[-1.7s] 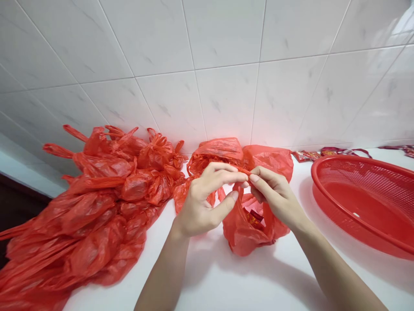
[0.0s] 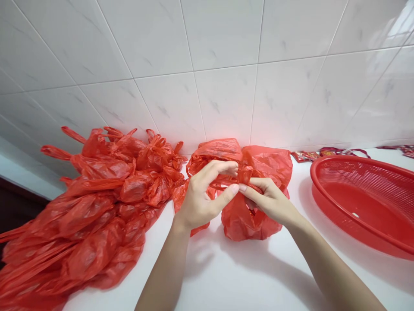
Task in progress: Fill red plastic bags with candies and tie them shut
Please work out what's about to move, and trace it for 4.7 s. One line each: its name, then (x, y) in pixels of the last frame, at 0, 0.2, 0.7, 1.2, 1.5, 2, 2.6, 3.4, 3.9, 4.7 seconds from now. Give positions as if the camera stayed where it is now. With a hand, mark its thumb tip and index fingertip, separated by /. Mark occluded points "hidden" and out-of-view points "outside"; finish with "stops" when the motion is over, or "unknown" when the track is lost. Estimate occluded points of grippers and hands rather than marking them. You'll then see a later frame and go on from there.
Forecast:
filled red plastic bag: (250, 214) (251, 212) (262, 214) (262, 215) (257, 215) (257, 214) (242, 192) (266, 228) (181, 145) (157, 156)
left hand: (236, 186)/(240, 168) (234, 183)/(237, 174) (254, 200)/(262, 203) (251, 192)/(245, 175) (253, 192)/(257, 177) (244, 179)/(245, 171) (217, 162)/(214, 159) (260, 191)/(265, 178) (148, 96)/(142, 88) (181, 162)/(165, 139)
right hand: (237, 185)/(254, 202) (240, 180)/(258, 199) (247, 176)/(246, 184) (249, 182)/(243, 182) (253, 186)/(244, 187) (259, 179)/(250, 179) (266, 183)/(263, 189) (257, 182)/(254, 188) (296, 173)/(295, 175) (288, 180)/(285, 185)

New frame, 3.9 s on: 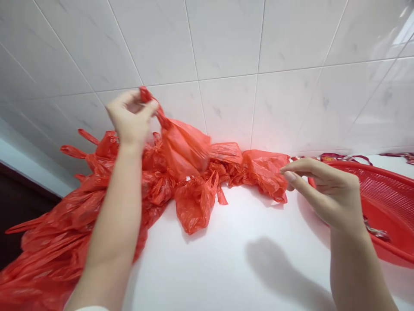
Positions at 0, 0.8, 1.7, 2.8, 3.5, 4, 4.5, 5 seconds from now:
filled red plastic bag: (184, 147) (162, 156) (144, 131) (168, 160) stops
empty red plastic bag: (194, 205) (194, 205) (194, 205) (201, 213) (223, 242) (230, 243) (230, 244) (230, 233)
red plastic bag with handles: hidden hidden hidden hidden (209, 203) (223, 197) (225, 193) (296, 169)
left hand: (157, 103)/(153, 96) (184, 163)/(170, 142) (137, 110)/(132, 105) (206, 216)/(208, 194) (220, 230)/(235, 216) (228, 199)/(229, 187) (206, 179)/(203, 172) (234, 245)/(239, 228)
right hand: (286, 174)/(285, 176) (279, 181)/(277, 186) (268, 188)/(264, 193) (259, 196)/(258, 199) (253, 204)/(247, 201) (249, 219)/(233, 191) (253, 199)/(234, 181) (309, 163)/(301, 149)

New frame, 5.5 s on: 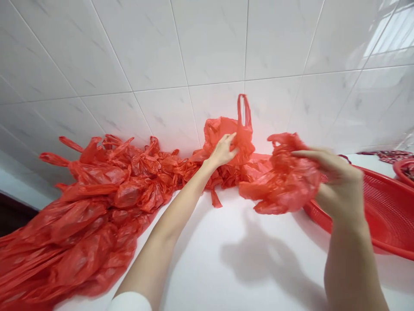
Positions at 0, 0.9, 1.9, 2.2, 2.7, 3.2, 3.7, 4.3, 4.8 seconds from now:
empty red plastic bag: (228, 140) (235, 152) stops
red plastic bag with handles: (283, 179) (243, 177) (246, 195) (243, 195) (252, 196) (261, 201) (246, 191) (236, 215) (240, 214)
left hand: (235, 149)/(238, 141) (218, 189)/(222, 189) (242, 197)/(247, 190) (224, 186)/(232, 174) (222, 196)/(229, 175) (241, 225)/(241, 237) (221, 207)/(230, 206) (214, 224)/(215, 218) (229, 208)/(225, 218)
right hand: (301, 171)/(291, 156) (279, 172)/(268, 155) (257, 173)/(263, 180) (262, 167)/(270, 177) (274, 167)/(276, 157) (277, 157)/(273, 155) (275, 166)/(273, 165) (253, 218)/(246, 210) (249, 227)/(246, 216)

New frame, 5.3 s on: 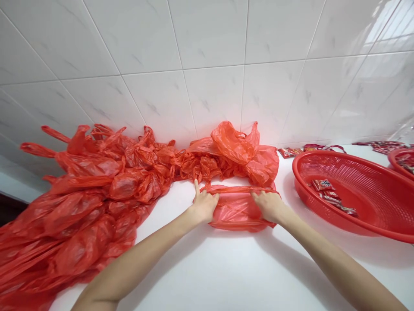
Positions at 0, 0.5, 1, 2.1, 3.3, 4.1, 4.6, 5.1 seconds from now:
red plastic bag with handles: (238, 210) (251, 223) (257, 227) (261, 215) (256, 211) (252, 222) stops
handful of wrapped candies: (331, 195) (331, 195) (327, 191) (311, 183) (322, 170) (241, 215) (241, 222) (254, 223)
left hand: (212, 218)/(217, 200) (231, 218)/(229, 211) (236, 212)/(236, 203) (240, 204)/(239, 198) (237, 202)/(237, 197) (238, 202)/(237, 193) (235, 206)/(238, 196) (246, 219)/(245, 206)
right hand: (262, 211)/(251, 194) (299, 187)/(287, 171) (327, 208)/(316, 173) (303, 186)/(296, 184) (313, 169)/(317, 168) (249, 205)/(234, 202) (258, 215)/(244, 209) (256, 209)/(251, 209)

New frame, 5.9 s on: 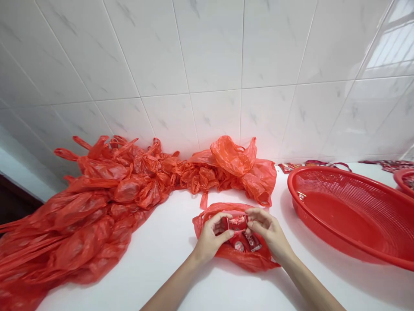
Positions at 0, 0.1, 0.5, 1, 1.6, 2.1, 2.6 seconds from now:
handful of wrapped candies: (243, 237) (243, 234) (241, 233) (241, 233) (238, 236) (236, 232) (234, 229)
left hand: (235, 229)/(233, 217) (231, 226)/(232, 217) (227, 229)/(228, 207) (232, 229)/(230, 211) (236, 253)/(244, 237) (238, 238)/(243, 228) (237, 227)/(232, 214)
right hand: (246, 219)/(246, 213) (248, 216)/(245, 216) (243, 222)/(247, 220) (252, 224)/(246, 216) (250, 227)/(241, 225) (245, 228)/(238, 224) (235, 232)/(247, 245)

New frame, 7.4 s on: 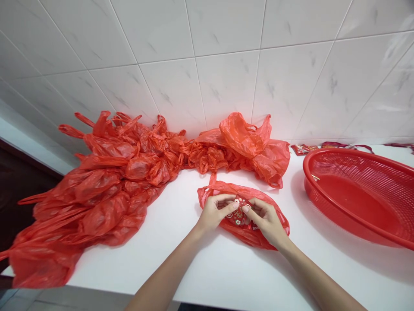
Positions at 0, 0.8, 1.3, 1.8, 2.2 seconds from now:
red packet with gold pattern: (239, 209) (242, 202) (242, 200) (245, 200) (246, 200)
left hand: (240, 204)/(240, 198) (241, 203)/(239, 202) (241, 204)/(239, 200) (240, 200)/(241, 207) (240, 201)/(238, 213)

